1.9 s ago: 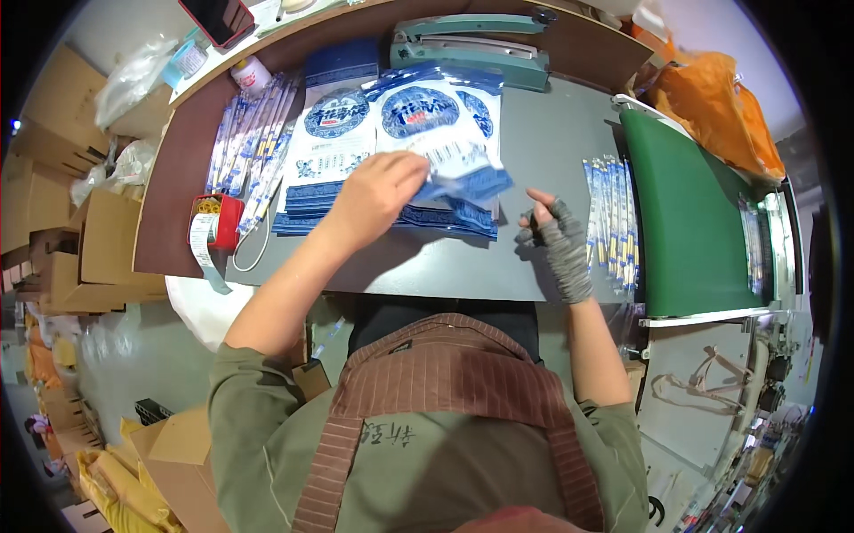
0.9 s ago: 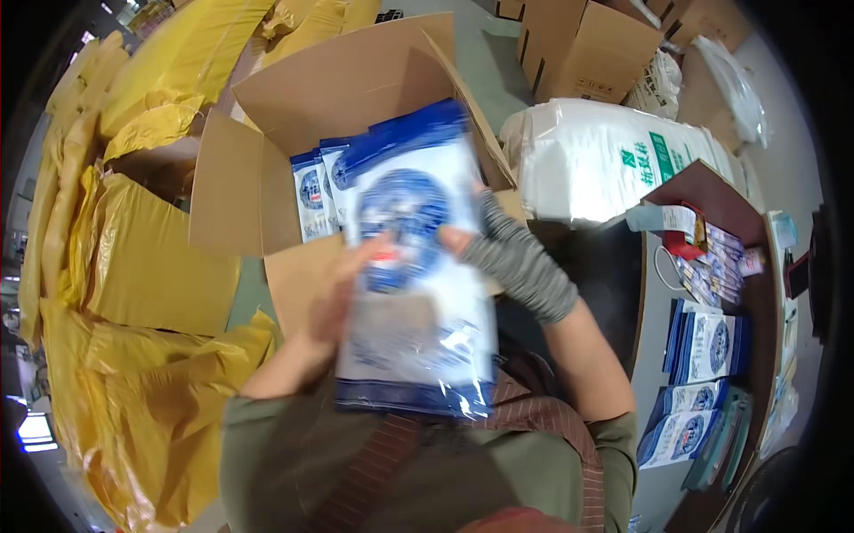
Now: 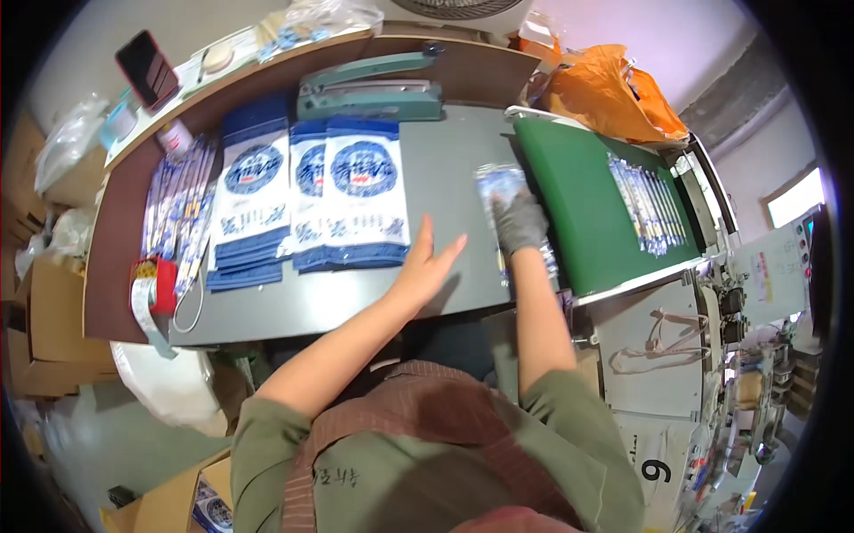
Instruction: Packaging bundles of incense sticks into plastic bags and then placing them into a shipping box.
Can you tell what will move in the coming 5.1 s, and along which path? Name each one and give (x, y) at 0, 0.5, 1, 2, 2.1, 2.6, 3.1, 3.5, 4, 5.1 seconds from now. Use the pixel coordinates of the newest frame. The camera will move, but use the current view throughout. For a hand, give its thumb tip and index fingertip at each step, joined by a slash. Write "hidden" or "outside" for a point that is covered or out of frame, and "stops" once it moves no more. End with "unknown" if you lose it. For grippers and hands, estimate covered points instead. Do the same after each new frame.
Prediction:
bundle of wrapped sticks: (510, 213) (499, 160) (432, 297) (379, 317) (379, 315) (412, 321) (478, 340) (463, 344) (431, 365) hidden
blue-and-white plastic bag: (251, 180) (251, 180) (251, 180) (272, 190) (268, 193) (265, 191) (370, 227) (366, 217) (413, 231) (445, 142)
left hand: (454, 243)/(425, 216) (505, 193)/(459, 135) (452, 340)/(454, 326) (240, 250)/(231, 246) (238, 248)/(232, 246) (295, 223)/(289, 218) (427, 288)/(425, 284) (424, 278)/(425, 272) (437, 326)/(443, 311) (410, 20)/(423, 20)
right hand: (496, 194)/(523, 194) (468, 177)/(467, 164) (419, 243)/(438, 194) (370, 264)/(372, 267) (367, 264)/(371, 268) (404, 267)/(403, 271) (485, 282)/(475, 285) (456, 285)/(443, 287) (420, 339)/(429, 310) (531, 56)/(519, 57)

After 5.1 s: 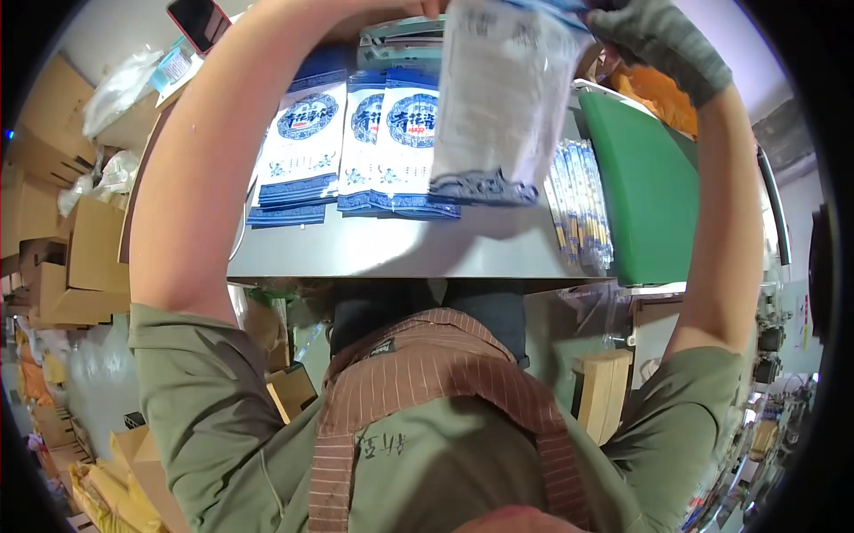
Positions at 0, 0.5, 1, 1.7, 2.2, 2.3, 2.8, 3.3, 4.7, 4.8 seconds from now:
stack of filled blue-and-white bags: (411, 144) (411, 144) (438, 196) outside (226, 501) (219, 441) (219, 441) (219, 441) hidden hidden
blue-and-white plastic bag: (504, 107) (431, 138) (463, 193) (272, 524) (265, 509) (262, 499) hidden hidden hidden hidden
bundle of wrapped sticks: (579, 203) (579, 203) (579, 203) (579, 203) (579, 203) (551, 208) (526, 187) (513, 159) (381, 245) (387, 244)
left hand: outside (405, 211)/(414, 184) (425, 317)/(433, 286) outside/(257, 528) outside (208, 531)/outside (479, 213)/(447, 175) (532, 140)/(496, 129) (290, 181)/(284, 181) (293, 178)/(290, 177)
right hand: (588, 20)/(577, 21) (459, 214)/(451, 188) (441, 169)/(417, 180) (259, 468)/(230, 454) (429, 201)/(436, 170) (506, 170)/(531, 142) (541, 159)/(577, 157) (502, 156)/(509, 140) (407, 206)/(405, 211) (411, 204)/(409, 211)

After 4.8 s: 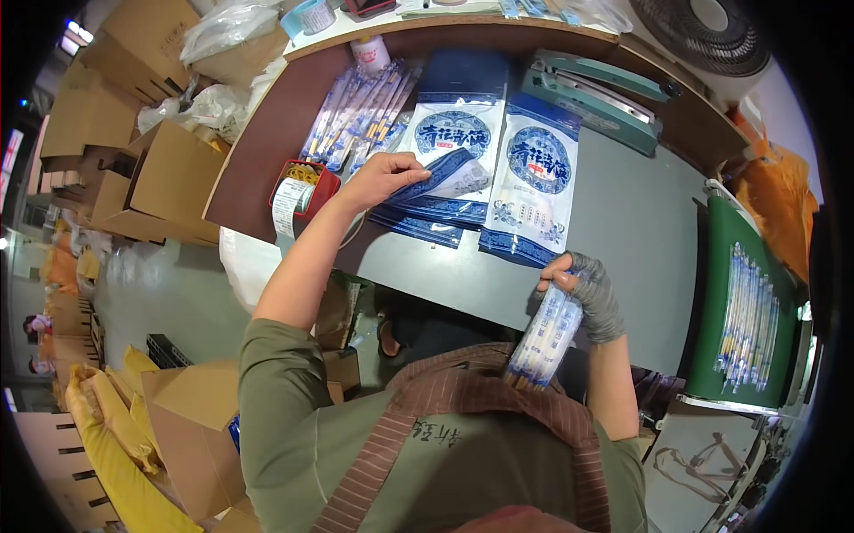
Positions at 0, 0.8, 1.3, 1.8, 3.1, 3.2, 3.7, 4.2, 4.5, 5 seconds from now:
stack of filled blue-and-white bags: (534, 180) (534, 180) (534, 180) (534, 180) (534, 180) (534, 180) (534, 180) (571, 251) (524, 294) (281, 508)
bundle of wrapped sticks: (547, 330) (590, 377) (584, 372) (541, 343) hidden hidden hidden hidden hidden hidden
blue-and-white plastic bag: (454, 144) (548, 241) (593, 251) (592, 226) (654, 237) (654, 212) (541, 173) (577, 257) (517, 307) (274, 516)
left hand: (424, 187)/(420, 184) (603, 297)/(594, 296) (597, 323)/(606, 304) (573, 289)/(581, 284) (665, 170)/(685, 163) (673, 125)/(688, 117) (502, 256)/(517, 240) (553, 261)/(571, 242) (517, 465)/(531, 442) (275, 502)/(278, 483)
right hand: (558, 275)/(547, 274) (638, 340)/(628, 335) (618, 331)/(610, 314) (558, 298)/(565, 280) (733, 244)/(723, 216) (739, 197)/(728, 173) (555, 260)/(551, 244) (625, 239)/(567, 237) (580, 301)/(551, 304) (304, 483)/(283, 457)

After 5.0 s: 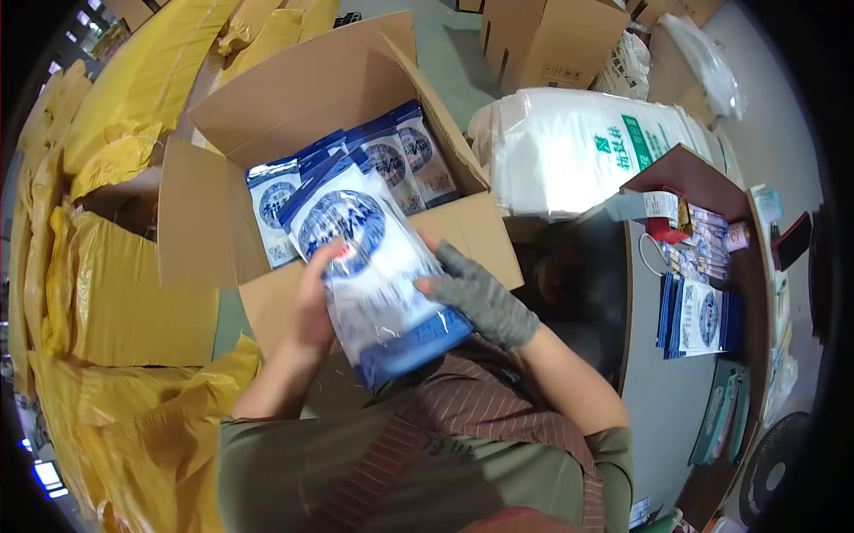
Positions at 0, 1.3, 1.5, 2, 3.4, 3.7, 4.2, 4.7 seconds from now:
stack of filled blue-and-white bags: (367, 266) (532, 244) stops
blue-and-white plastic bag: (367, 266) (423, 264) hidden hidden hidden hidden hidden hidden
bundle of wrapped sticks: (614, 521) (614, 521) (614, 521) (614, 521) (670, 474) (624, 449) (626, 439) (620, 454)
left hand: (338, 242)/(364, 237) (577, 497)/(576, 491) (541, 501)/(547, 494) (617, 490)/(635, 492) (635, 474)/(641, 472) (628, 388)/(639, 389) (667, 289)/(669, 288) (666, 357)/(671, 355)
right hand: (419, 286)/(420, 238) (564, 444)/(575, 427) (549, 476)/(564, 467) (622, 462)/(637, 469) (685, 460)/(708, 469) (654, 432)/(649, 423) (659, 426)/(652, 419) (653, 446)/(649, 438)

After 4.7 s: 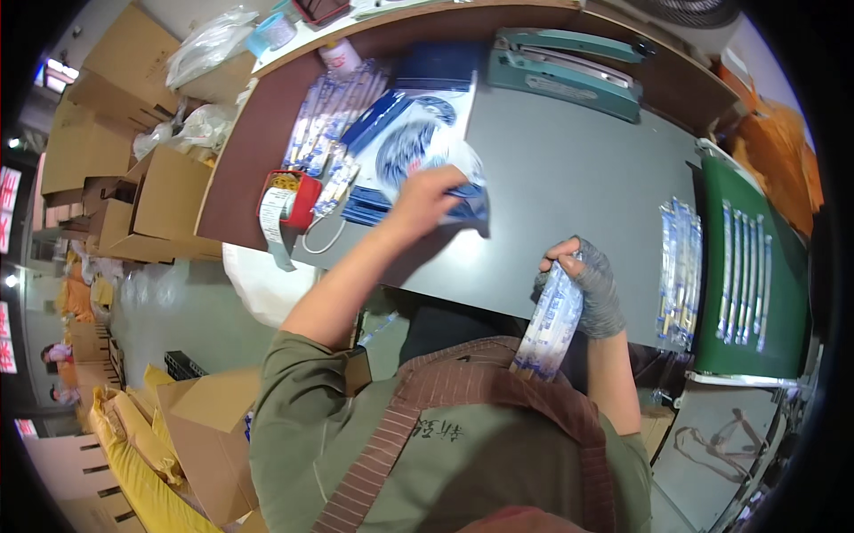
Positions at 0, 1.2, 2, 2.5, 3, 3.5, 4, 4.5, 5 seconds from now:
bundle of wrapped sticks: (551, 320) (531, 347) hidden hidden hidden hidden hidden hidden hidden
blue-and-white plastic bag: (416, 157) (502, 215) (564, 138) (625, 115) (539, 177) stops
bundle of wrapped sticks: (681, 273) (681, 273) (681, 273) (681, 273) (654, 255) (639, 230) (662, 245) (550, 324) (541, 321)
left hand: (461, 199)/(460, 189) (524, 316)/(536, 307) (562, 72)/(566, 38) (565, 121)/(615, 105) (624, 257)/(609, 203) (664, 206)/(629, 181) (641, 293)/(651, 251) (405, 217)/(413, 194) (385, 203)/(391, 198)
right hand: (565, 259)/(555, 256) (518, 332)/(529, 301) (627, 105)/(614, 100) (672, 146)/(683, 92) (672, 243)/(697, 248) (653, 206)/(651, 200) (648, 250)/(685, 186) (558, 264)/(548, 263) (549, 262)/(542, 263)

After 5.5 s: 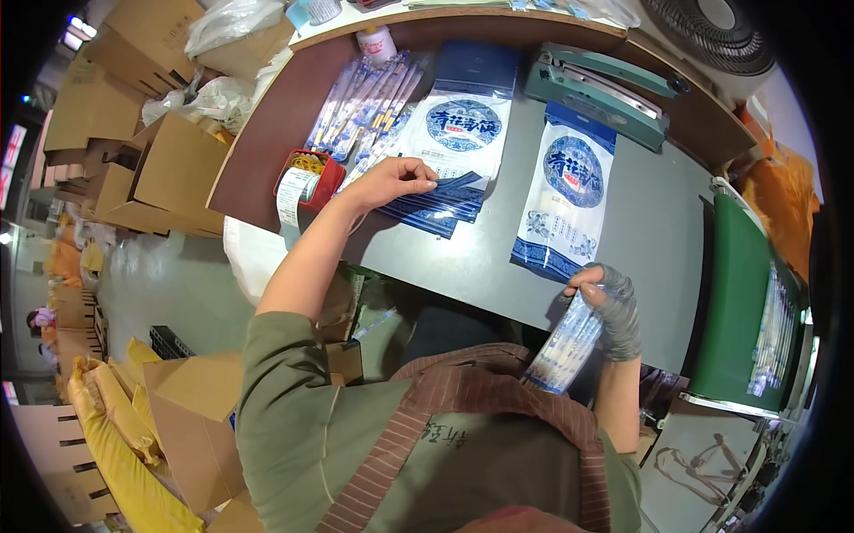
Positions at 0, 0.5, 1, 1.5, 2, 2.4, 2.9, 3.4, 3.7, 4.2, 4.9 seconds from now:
bundle of wrapped sticks: (567, 340) (586, 356) (592, 373) (592, 377) (607, 392) (595, 376) (588, 385) (582, 379) (562, 386) (643, 335) hidden
blue-and-white plastic bag: (460, 136) (472, 153) (480, 167) (443, 193) (590, 224) (639, 261) (639, 263) (628, 253) (618, 297) (635, 272) (681, 157)
left hand: (432, 186)/(422, 188) (442, 215)/(435, 210) (463, 227)/(453, 220) (420, 280)/(428, 264) (602, 293)/(602, 293) (597, 312)/(610, 302) (596, 338)/(614, 316) (588, 299)/(595, 296) (571, 372)/(589, 372) (616, 287)/(631, 273) (712, 59)/(709, 66)
right hand: (587, 287)/(576, 284) (611, 305)/(599, 298) (619, 321)/(607, 312) (622, 327)/(610, 319) (642, 348)/(629, 337) (600, 324)/(597, 316) (596, 329)/(596, 319) (601, 317)/(598, 310) (558, 387)/(574, 361) (669, 315)/(684, 290) (776, 142)/(763, 119)

